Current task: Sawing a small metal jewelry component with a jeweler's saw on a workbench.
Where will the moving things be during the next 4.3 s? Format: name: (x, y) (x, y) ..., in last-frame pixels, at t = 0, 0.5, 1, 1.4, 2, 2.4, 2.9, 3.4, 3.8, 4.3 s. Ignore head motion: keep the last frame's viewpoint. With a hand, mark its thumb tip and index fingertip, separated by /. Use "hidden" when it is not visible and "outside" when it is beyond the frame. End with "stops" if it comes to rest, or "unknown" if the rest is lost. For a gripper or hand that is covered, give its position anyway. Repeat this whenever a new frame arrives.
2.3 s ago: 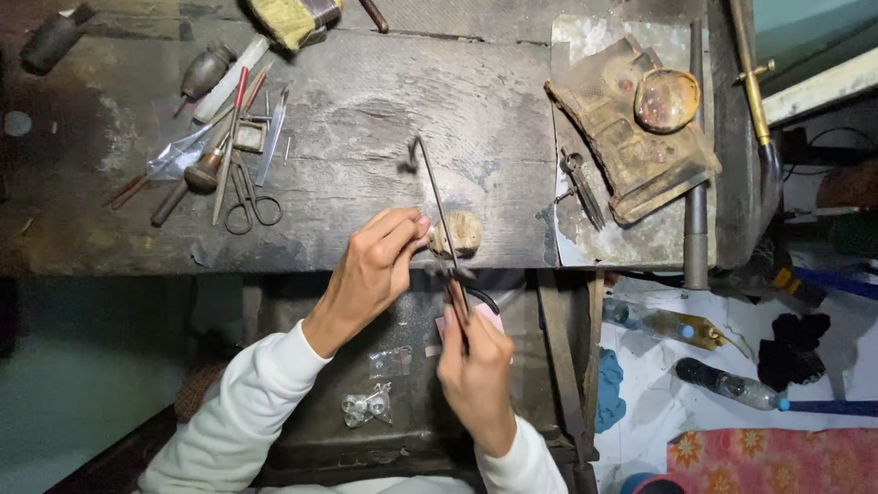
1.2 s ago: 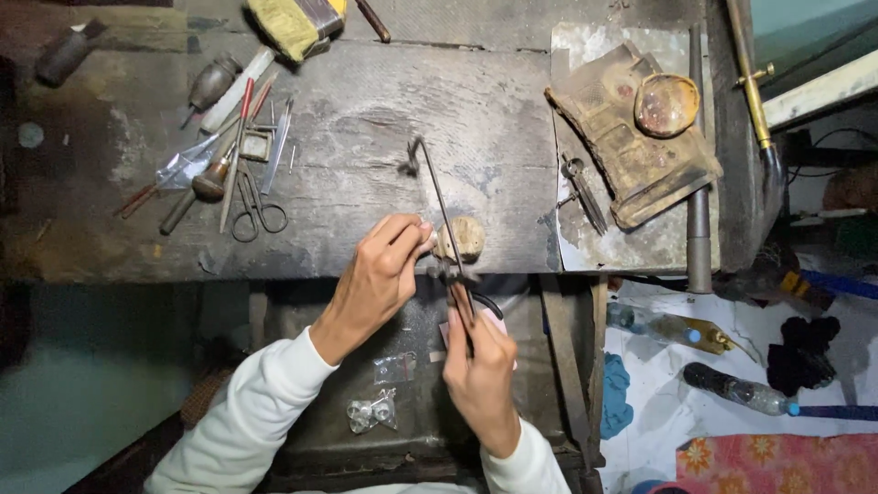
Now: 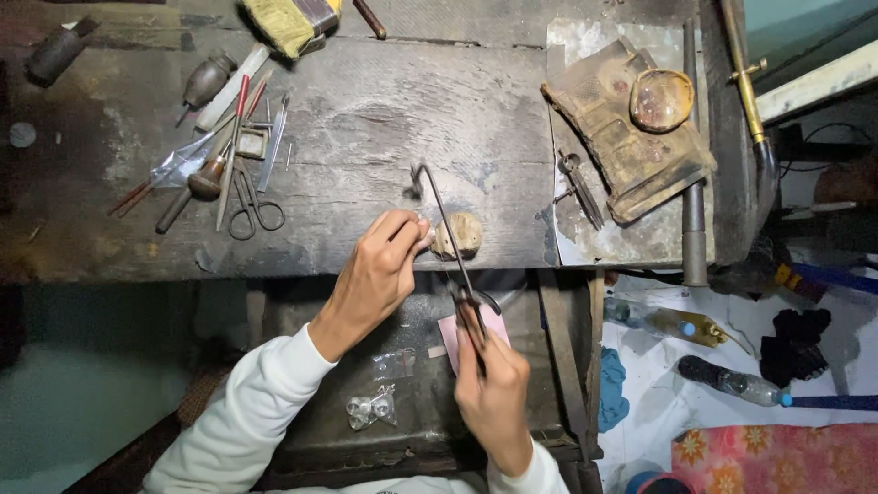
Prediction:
jeweler's saw: (458, 263) (449, 240) (460, 259) (454, 247) (464, 243) (453, 236) (443, 240) (438, 237) (437, 231) (447, 267)
left hand: (423, 236)/(422, 242) (420, 235)/(421, 243) (428, 237)/(427, 228) (425, 239)/(427, 225) (424, 224)/(424, 220) (424, 221)/(426, 221) (419, 221)/(423, 223) stops
right hand: (461, 336)/(457, 321) (449, 317)/(451, 294) (465, 339)/(464, 313) (461, 328)/(460, 303) (468, 326)/(468, 302) (462, 316)/(462, 291) (453, 319)/(455, 294) (448, 318)/(452, 291) (445, 311)/(449, 284) (456, 351)/(461, 321)

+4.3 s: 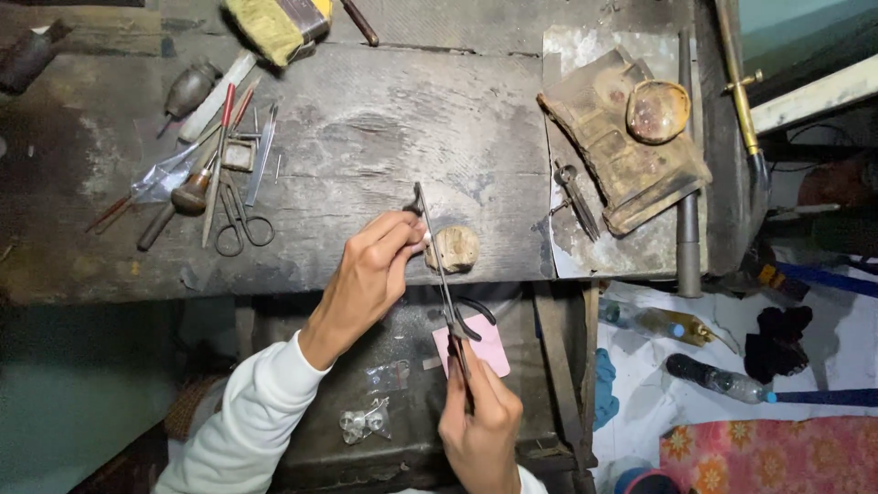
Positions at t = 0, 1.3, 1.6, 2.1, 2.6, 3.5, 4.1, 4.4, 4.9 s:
jeweler's saw: (443, 283) (442, 276) (440, 285) (438, 266) (438, 262) (434, 244) (436, 253) (440, 267) (437, 267)
right hand: (453, 369)/(458, 338) (449, 358)/(444, 338) (454, 372)/(448, 370) (450, 345)/(454, 313) (448, 349)/(452, 313) (442, 323)/(447, 291) (443, 332)/(446, 300) (446, 346)/(451, 313) (445, 349)/(452, 314)

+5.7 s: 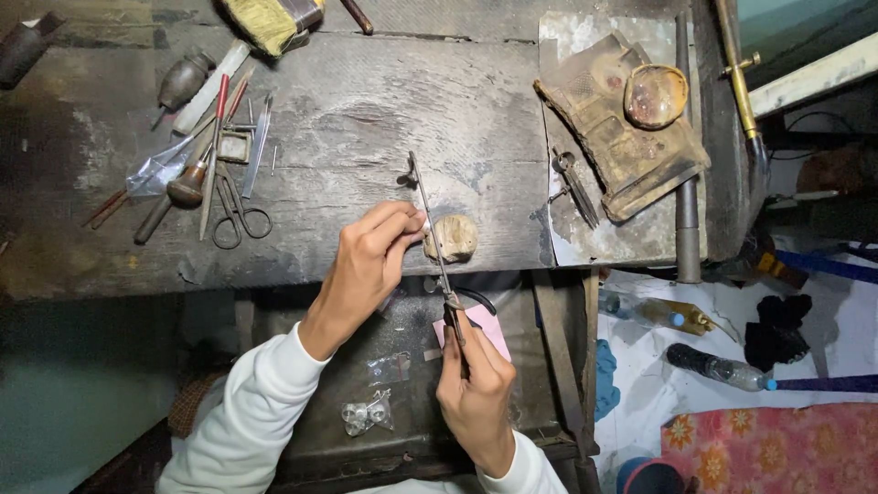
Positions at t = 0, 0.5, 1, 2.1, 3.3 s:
jeweler's saw: (438, 254) (433, 233) (434, 260) (443, 266) (436, 264)
left hand: (416, 229)/(420, 229) (417, 226)/(416, 236) (414, 227)/(413, 239) (412, 227)/(417, 236) (410, 227)/(411, 245)
right hand: (450, 336)/(454, 306) (440, 317)/(447, 283) (444, 347)/(452, 304) (448, 346)/(444, 323) (455, 366)/(452, 318)

